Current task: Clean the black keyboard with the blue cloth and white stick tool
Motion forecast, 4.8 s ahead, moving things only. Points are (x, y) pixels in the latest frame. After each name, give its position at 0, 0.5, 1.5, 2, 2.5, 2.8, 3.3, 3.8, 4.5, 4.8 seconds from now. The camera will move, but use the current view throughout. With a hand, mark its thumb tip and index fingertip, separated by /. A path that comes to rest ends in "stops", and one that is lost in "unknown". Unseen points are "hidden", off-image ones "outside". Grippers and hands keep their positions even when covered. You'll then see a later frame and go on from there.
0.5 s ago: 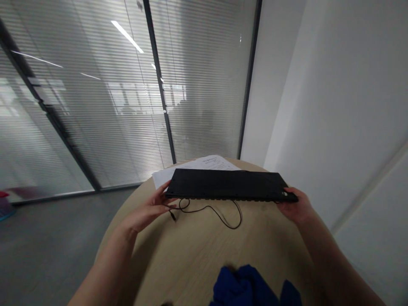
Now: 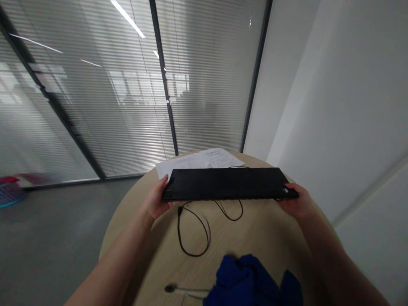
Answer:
black wired keyboard: (228, 184) (223, 185) (223, 187) (221, 187) (219, 187) (223, 183) (219, 181) (218, 180) (220, 183) (221, 184)
left hand: (173, 177)/(182, 180) (179, 182)/(183, 183) (179, 183)/(184, 181) unknown
right hand: (284, 186)/(280, 184) (281, 176)/(283, 168) (227, 199)/(230, 177) (241, 194)/(247, 174) (238, 194)/(242, 177) (206, 204)/(207, 178) (182, 208)/(183, 178) (206, 191)/(201, 170) (272, 186)/(271, 173) (278, 187)/(277, 178)

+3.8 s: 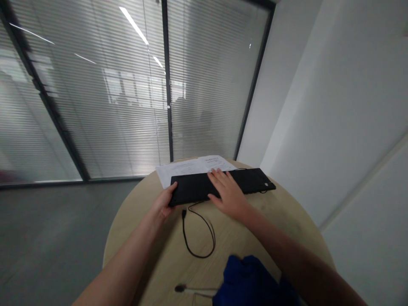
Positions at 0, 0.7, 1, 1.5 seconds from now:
left hand: (179, 185)/(183, 185) (177, 187)/(181, 187) (174, 186)/(178, 188) (165, 179)/(174, 178)
right hand: (214, 194)/(210, 174) (271, 192)/(269, 180) (276, 193)/(275, 185) (275, 195)/(275, 186)

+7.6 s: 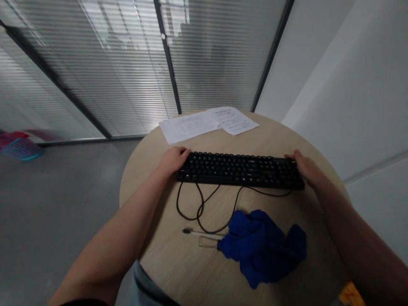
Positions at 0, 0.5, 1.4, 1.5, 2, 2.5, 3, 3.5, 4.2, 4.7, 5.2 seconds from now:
black wired keyboard: (238, 169) (234, 172) (234, 172) (234, 172) (234, 172) (236, 172) (236, 171) (238, 170) (238, 174) (237, 174) (236, 178)
white stick brush: (203, 235) (203, 235) (205, 233) (204, 233) (215, 214) (236, 213) (220, 210) (222, 222) (221, 223) (289, 148) (285, 153)
left hand: (189, 150)/(188, 155) (185, 149)/(185, 150) (172, 140)/(175, 139) (173, 141)/(177, 141) (178, 144)/(181, 145) (189, 156)/(189, 150) (191, 156)/(191, 151) (191, 156)/(191, 153) (189, 156)/(189, 156) (194, 158)/(195, 159) (196, 159)/(196, 164)
right hand: (295, 151)/(285, 159) (233, 235)/(241, 236) (228, 238)/(228, 236) (226, 241)/(227, 235) (219, 227)/(222, 222) (245, 208)/(231, 207) (226, 204)/(225, 205) (231, 209)/(221, 198) (228, 211)/(218, 200) (289, 152)/(284, 151) (287, 157)/(287, 163)

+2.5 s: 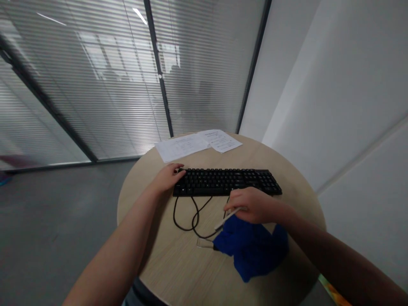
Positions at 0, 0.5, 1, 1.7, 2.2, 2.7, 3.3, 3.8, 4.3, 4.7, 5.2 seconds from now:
black wired keyboard: (226, 182) (226, 181) (228, 181) (228, 184) (227, 184) (227, 189) stops
white stick brush: (228, 217) (215, 220) (218, 230) (216, 229) (267, 161) (266, 165) (264, 163) (197, 170) (187, 180) (188, 180) (204, 177)
left hand: (185, 171)/(185, 166) (187, 171)/(187, 168) (187, 171)/(187, 170) (185, 172)/(185, 173) (190, 173)/(191, 174) (191, 173)/(191, 179) (184, 161)/(181, 170) (179, 173)/(174, 178) (176, 166)/(175, 179) (178, 164)/(176, 180) (181, 169)/(178, 180)
right hand: (235, 210)/(224, 211) (220, 212)/(219, 214) (224, 215)/(215, 208) (222, 215)/(213, 208) (268, 163)/(264, 164) (268, 169)/(269, 174) (260, 163)/(260, 166) (206, 171)/(203, 172) (196, 178)/(190, 181) (196, 179)/(192, 184) (211, 174)/(209, 181)

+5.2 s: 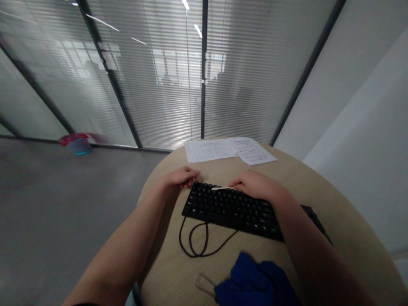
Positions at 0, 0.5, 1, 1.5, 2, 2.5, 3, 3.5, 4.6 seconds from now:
white stick brush: (225, 188) (218, 186) (214, 180) (231, 186) (226, 186) (242, 187) (242, 182) (240, 185) (248, 181)
left hand: (202, 173)/(197, 183) (202, 181)/(196, 184) stops
right hand: (233, 187)/(229, 193) (225, 186)/(220, 190) (226, 183)/(219, 183) (240, 185)/(235, 187) (235, 187)/(230, 189) (252, 186)/(245, 187) (253, 183)/(246, 184) (250, 180)/(243, 182) (256, 178)/(250, 179)

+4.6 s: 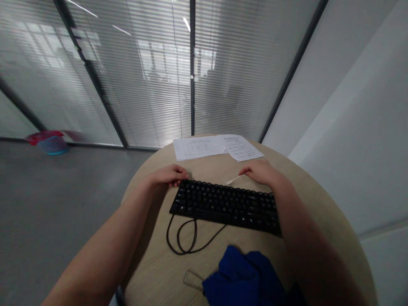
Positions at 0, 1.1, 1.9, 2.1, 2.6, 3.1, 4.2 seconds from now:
white stick brush: (237, 178) (241, 180) (250, 183) (251, 180) (255, 183) (256, 181) (262, 193)
left hand: (190, 178)/(183, 182) (190, 178)/(184, 181) (190, 177)/(183, 181) (191, 178)/(183, 181) (191, 177)/(183, 181) (191, 177)/(184, 181) (195, 169)/(186, 176)
right hand: (244, 174)/(238, 175) (250, 175)/(243, 178) (260, 179)/(253, 181) (262, 177)/(255, 178) (266, 179)/(258, 180) (265, 177)/(258, 179) (272, 202)/(263, 196)

